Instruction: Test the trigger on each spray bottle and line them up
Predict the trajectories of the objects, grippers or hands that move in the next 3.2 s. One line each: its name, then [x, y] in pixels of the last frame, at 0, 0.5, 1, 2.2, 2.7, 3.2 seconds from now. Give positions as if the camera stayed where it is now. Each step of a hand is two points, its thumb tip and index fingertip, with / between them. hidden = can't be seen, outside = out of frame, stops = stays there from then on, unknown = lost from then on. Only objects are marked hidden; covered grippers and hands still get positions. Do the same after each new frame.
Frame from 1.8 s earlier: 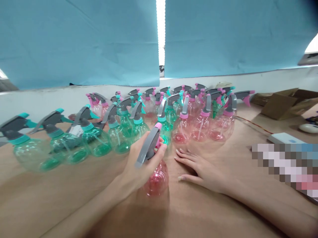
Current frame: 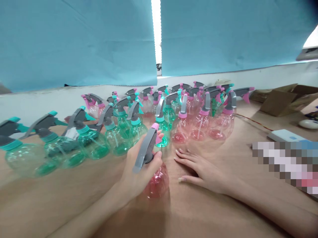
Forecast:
pink spray bottle with gray trigger head: [154, 165] [152, 167] hidden [158, 168] [179, 168] [235, 160]
left hand: [160, 153]/[161, 129] [158, 154]/[164, 139] unknown
right hand: [181, 182]/[173, 158] [180, 181]/[174, 158] [180, 181]/[174, 158] [180, 187]/[172, 158] [177, 214]/[173, 160] [237, 177]/[232, 147]

